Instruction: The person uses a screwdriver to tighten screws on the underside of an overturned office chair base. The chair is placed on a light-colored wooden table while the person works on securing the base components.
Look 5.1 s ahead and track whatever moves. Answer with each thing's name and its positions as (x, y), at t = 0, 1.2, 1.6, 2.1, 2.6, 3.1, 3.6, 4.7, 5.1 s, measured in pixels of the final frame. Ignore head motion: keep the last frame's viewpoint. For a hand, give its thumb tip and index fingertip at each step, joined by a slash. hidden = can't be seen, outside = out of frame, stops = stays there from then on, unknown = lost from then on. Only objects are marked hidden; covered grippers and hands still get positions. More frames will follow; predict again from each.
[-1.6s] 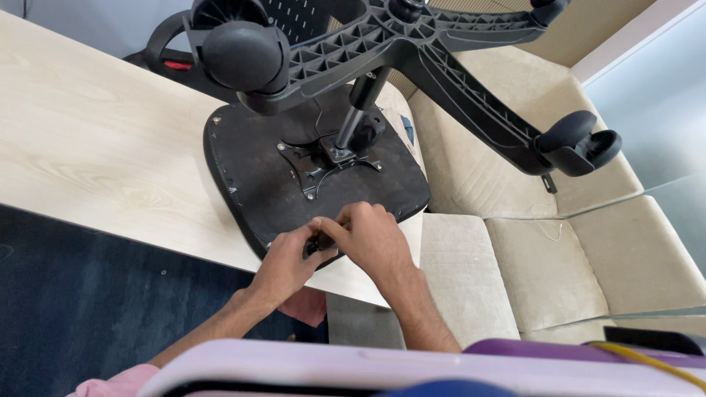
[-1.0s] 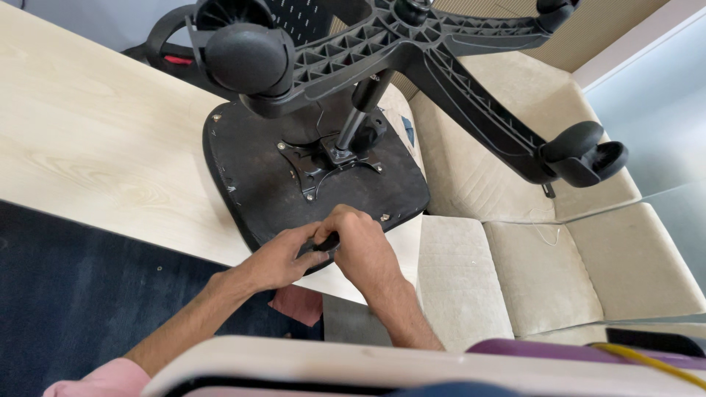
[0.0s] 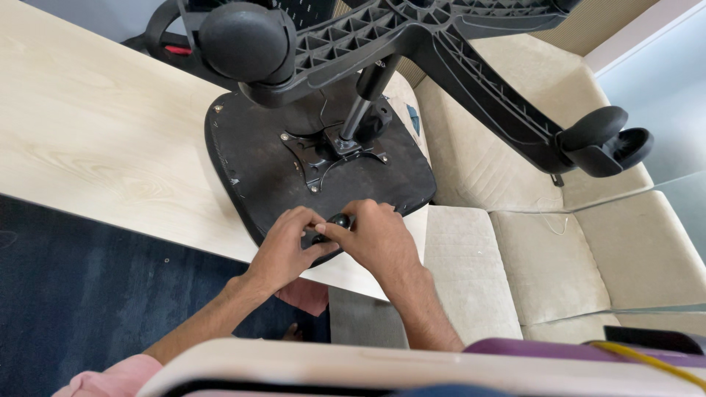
black-handled screwdriver: (331, 227) (325, 229) (327, 230) (329, 235) (328, 239) (331, 239) (323, 245) (338, 245) (328, 247)
left hand: (335, 247)/(325, 232) (334, 247)/(326, 228) (338, 246)/(328, 222) (337, 252)/(328, 239) (335, 254)/(332, 239) (328, 254)/(324, 253) (312, 263)/(308, 257) (308, 267)/(307, 263) (318, 270)/(308, 264)
right hand: (324, 234)/(349, 228) (334, 224)/(353, 230) (333, 224)/(355, 228) (331, 226)/(356, 235) (332, 245)/(336, 230) (322, 222)/(344, 216) (327, 234)/(340, 227) (350, 246)/(372, 238) (328, 227)/(364, 238)

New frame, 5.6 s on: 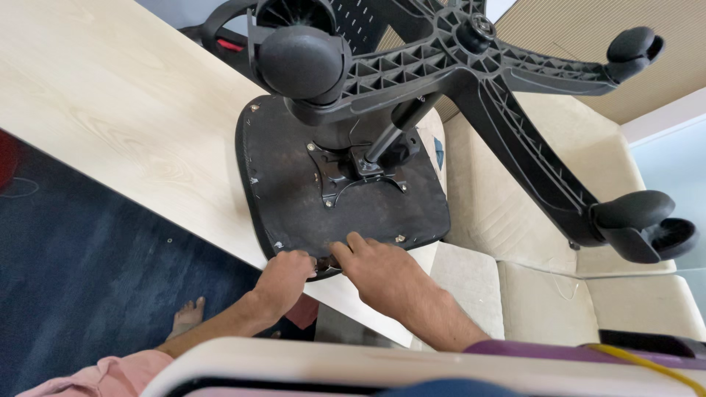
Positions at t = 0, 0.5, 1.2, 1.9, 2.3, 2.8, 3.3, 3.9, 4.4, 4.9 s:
black-handled screwdriver: (330, 262) (326, 262) (327, 259) (325, 254) (324, 259) (335, 254) (331, 251) (333, 242) stops
right hand: (359, 268)/(339, 248) (330, 261)/(357, 266) (360, 269)/(351, 255) (322, 248)/(337, 229) (328, 248)/(354, 260) (346, 258)/(352, 246) (331, 241)/(352, 245) (325, 245)/(341, 226) (334, 259)/(333, 230) (337, 247)/(351, 228)

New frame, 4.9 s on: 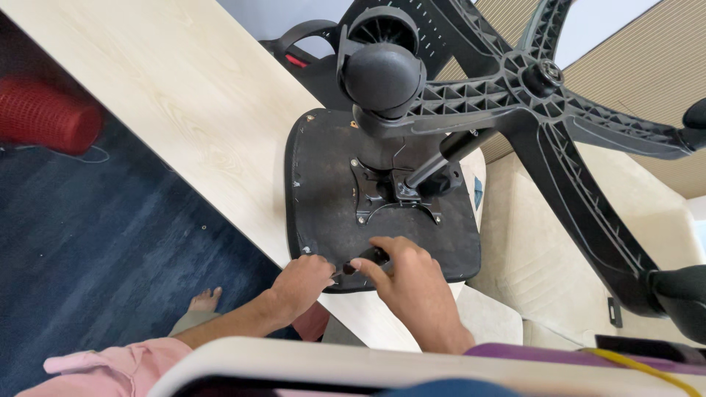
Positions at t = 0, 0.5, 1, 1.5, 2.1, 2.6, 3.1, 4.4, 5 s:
black-handled screwdriver: (362, 260) (361, 265) (360, 275) (350, 277) (359, 264) (356, 270) stops
right hand: (362, 266)/(379, 250) (369, 255)/(375, 253) (369, 258)/(372, 250) (357, 279)/(340, 261) (357, 270)/(376, 252) (359, 255)/(380, 248) (365, 265)/(378, 266) (361, 242)/(384, 278) (366, 276)/(366, 255)

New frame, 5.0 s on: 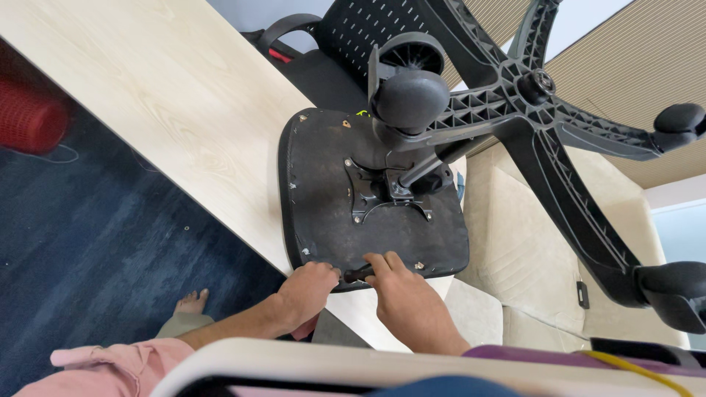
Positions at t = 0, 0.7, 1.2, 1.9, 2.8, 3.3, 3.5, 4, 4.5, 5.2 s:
left hand: (325, 285)/(334, 280) (328, 284)/(332, 281) (334, 287)/(332, 281) (326, 291)/(328, 288) (352, 295)/(353, 264) (350, 286)/(362, 279) (355, 288)/(357, 270) (356, 283)/(355, 274) (351, 287)/(354, 275) (353, 293)/(340, 266)
right hand: (373, 282)/(371, 261) (369, 288)/(368, 260) (373, 261)/(402, 289) (371, 269)/(392, 281) (372, 258)/(394, 280) (360, 273)/(376, 283) (376, 285)/(361, 265) (375, 275)/(362, 261) (366, 284)/(352, 259) (360, 267)/(368, 262)

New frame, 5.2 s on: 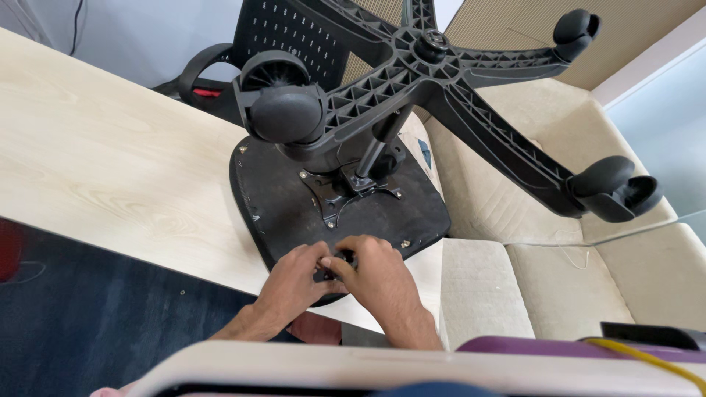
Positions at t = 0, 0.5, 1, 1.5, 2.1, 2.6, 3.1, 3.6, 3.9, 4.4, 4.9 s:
left hand: (342, 291)/(324, 270) (346, 292)/(338, 264) (345, 289)/(339, 265) (339, 285)/(336, 269) (339, 292)/(331, 267) (348, 290)/(334, 265) (350, 287)/(339, 271) (344, 282)/(338, 262) stops
right hand: (332, 266)/(341, 258) (338, 267)/(342, 257) (340, 269)/(331, 256) (333, 271)/(317, 254) (335, 275)/(337, 265) (336, 271)/(349, 259) (342, 262)/(356, 266) (335, 264)/(356, 242) (353, 271)/(368, 267) (332, 273)/(340, 244) (327, 278)/(315, 258)

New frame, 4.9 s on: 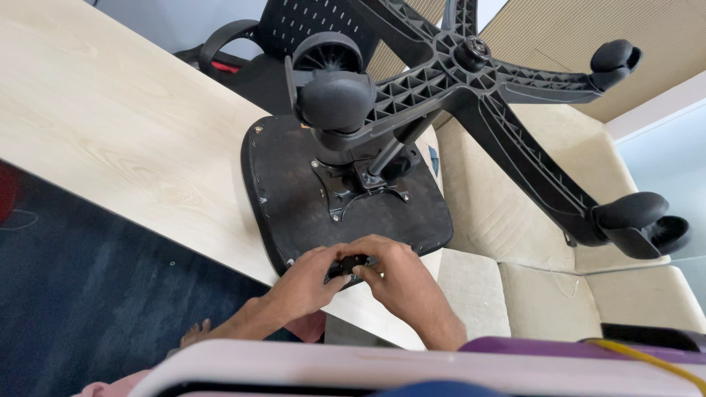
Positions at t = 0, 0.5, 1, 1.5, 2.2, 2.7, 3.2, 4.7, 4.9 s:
black-handled screwdriver: (351, 262) (348, 265) (349, 258) (350, 260) (335, 267) stops
left hand: (350, 279)/(352, 259) (355, 281)/(355, 250) (350, 281)/(353, 259) (328, 283)/(324, 280) (326, 286)/(318, 282) (327, 285)/(318, 282) (322, 282)/(318, 282) (320, 282)/(318, 278) (325, 282)/(319, 276)
right hand: (346, 269)/(334, 247) (352, 260)/(366, 250) (359, 265)/(364, 252) (368, 262)/(383, 258) (341, 244)/(374, 276) (345, 275)/(352, 254) (378, 280)/(350, 254) (338, 248)/(369, 264) (340, 241)/(369, 257)

